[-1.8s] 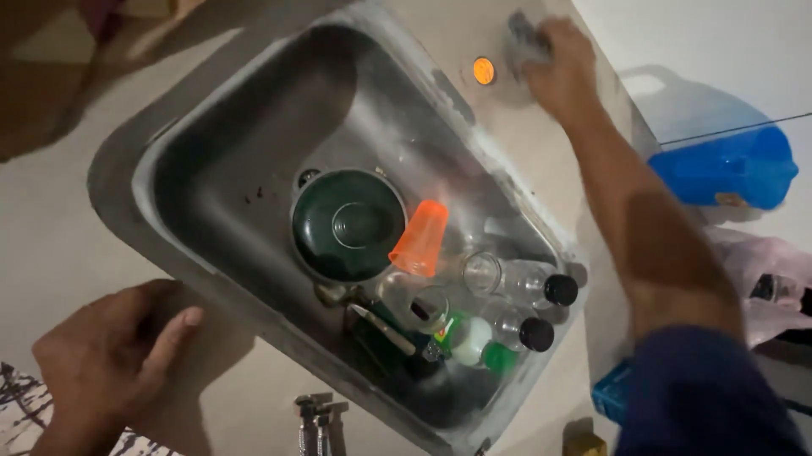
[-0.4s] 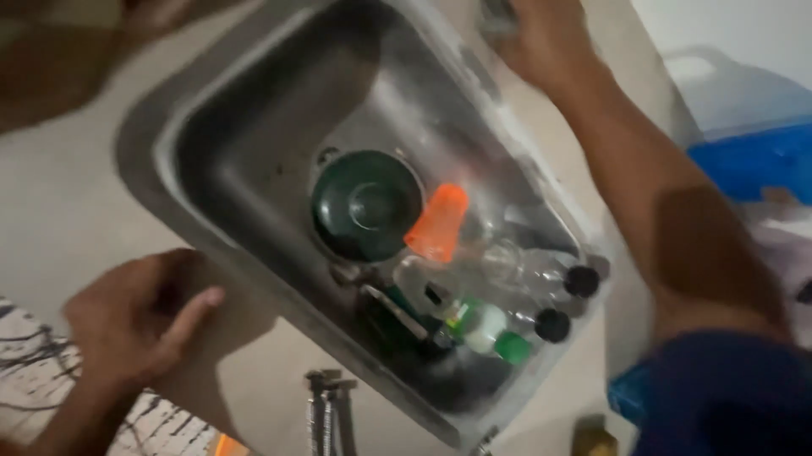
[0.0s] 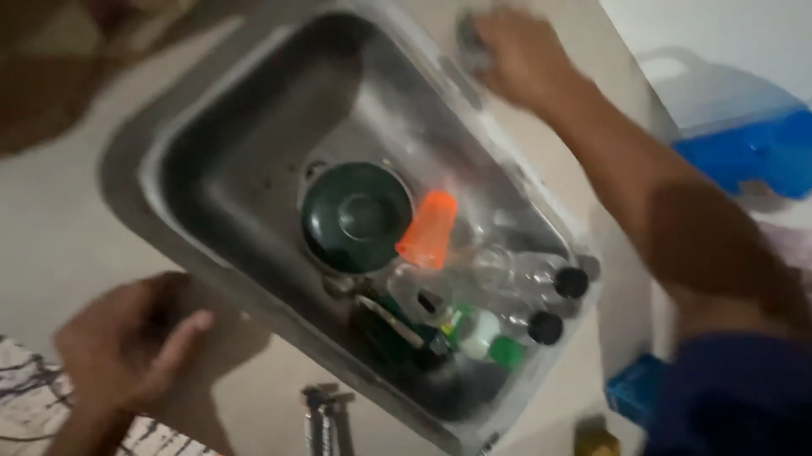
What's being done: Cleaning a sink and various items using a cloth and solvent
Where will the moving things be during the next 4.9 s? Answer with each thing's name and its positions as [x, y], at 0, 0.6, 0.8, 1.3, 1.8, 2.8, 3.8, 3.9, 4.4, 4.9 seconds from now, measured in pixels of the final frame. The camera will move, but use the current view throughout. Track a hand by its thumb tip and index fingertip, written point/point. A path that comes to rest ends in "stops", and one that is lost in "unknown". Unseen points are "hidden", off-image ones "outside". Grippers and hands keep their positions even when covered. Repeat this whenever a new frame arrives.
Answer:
grey cloth: [472, 41] [471, 23] [471, 17] [481, 50] [481, 45] [486, 20] [484, 7] [462, 15] [529, 55] [522, 46]

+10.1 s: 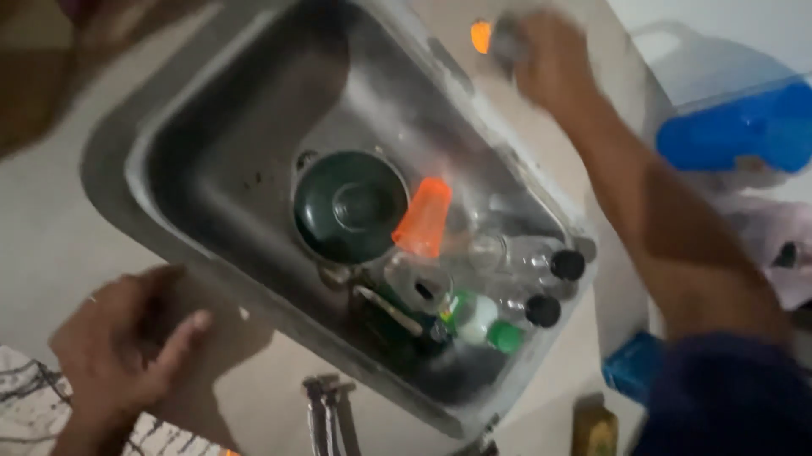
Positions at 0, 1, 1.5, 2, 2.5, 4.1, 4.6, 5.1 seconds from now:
grey cloth: [506, 42] [516, 32] [505, 34] hidden hidden hidden [490, 35] [521, 47]

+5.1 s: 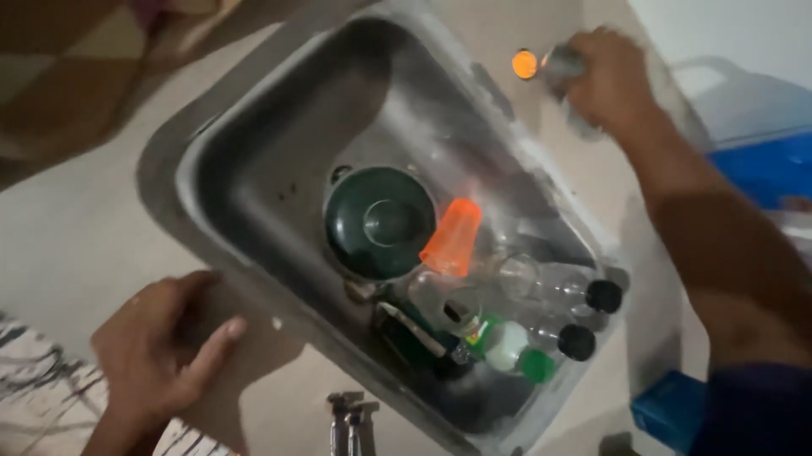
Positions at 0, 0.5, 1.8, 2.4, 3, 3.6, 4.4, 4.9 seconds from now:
grey cloth: [563, 68] [565, 40] outside outside outside outside outside outside
blue Tersuave solvent can: [670, 409] [670, 409] [670, 409] [670, 409] [732, 421] [768, 447] outside outside
left hand: [236, 324]/[211, 276] [231, 316]/[210, 271] outside outside outside outside outside outside
right hand: [555, 69]/[563, 45] [552, 56]/[563, 38] outside outside outside outside outside [671, 445]/[686, 441]

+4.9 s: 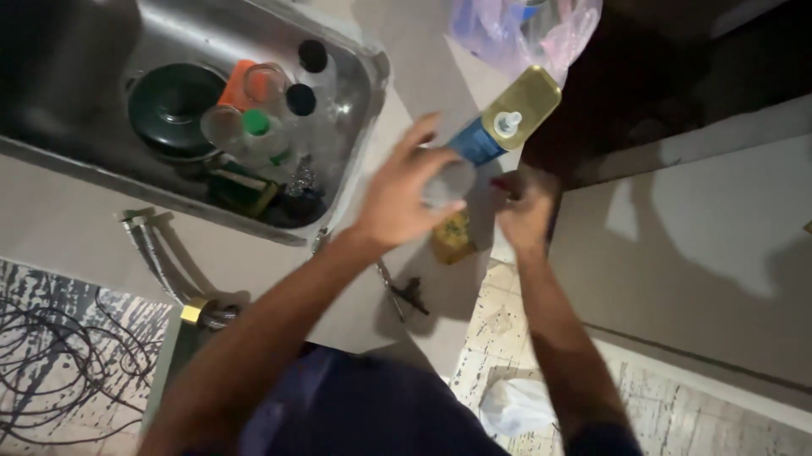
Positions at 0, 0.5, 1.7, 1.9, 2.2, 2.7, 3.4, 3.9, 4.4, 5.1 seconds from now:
grey cloth: [448, 185] [222, 232] outside stops
blue Tersuave solvent can: [505, 122] [497, 126] outside outside outside outside outside outside outside outside
small red cap: [499, 185] [465, 186] stops
left hand: [466, 204]/[461, 155] [272, 238]/[215, 192] [20, 171]/outside [26, 175]/outside [28, 177]/outside [32, 175]/outside [35, 173]/outside [30, 173]/outside [34, 173]/outside [27, 173]/outside
right hand: [492, 185]/[501, 175] [504, 164]/[514, 118] outside outside outside outside outside outside outside outside

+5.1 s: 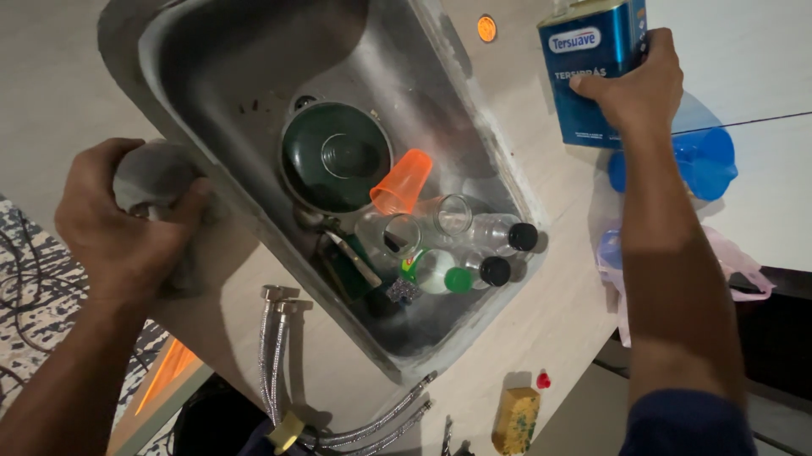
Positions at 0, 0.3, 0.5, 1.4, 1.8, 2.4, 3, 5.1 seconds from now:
blue Tersuave solvent can: [593, 72] [594, 67] [603, 65] [576, 77] [564, 74] [559, 74] [570, 52] [631, 376]
left hand: [199, 188]/[138, 148] [198, 189]/[139, 148] [201, 186]/[138, 147] [197, 190]/[138, 146] [198, 185]/[136, 146] [205, 185]/[136, 145] [200, 184]/[138, 146] [353, 257]/[267, 235]
right hand: [571, 70]/[638, 36] [573, 66]/[642, 33] [576, 67]/[640, 45] [550, 79]/[612, 48] [541, 76]/[605, 37] [539, 79]/[600, 37] [547, 58]/[610, 25] [616, 383]/[652, 380]

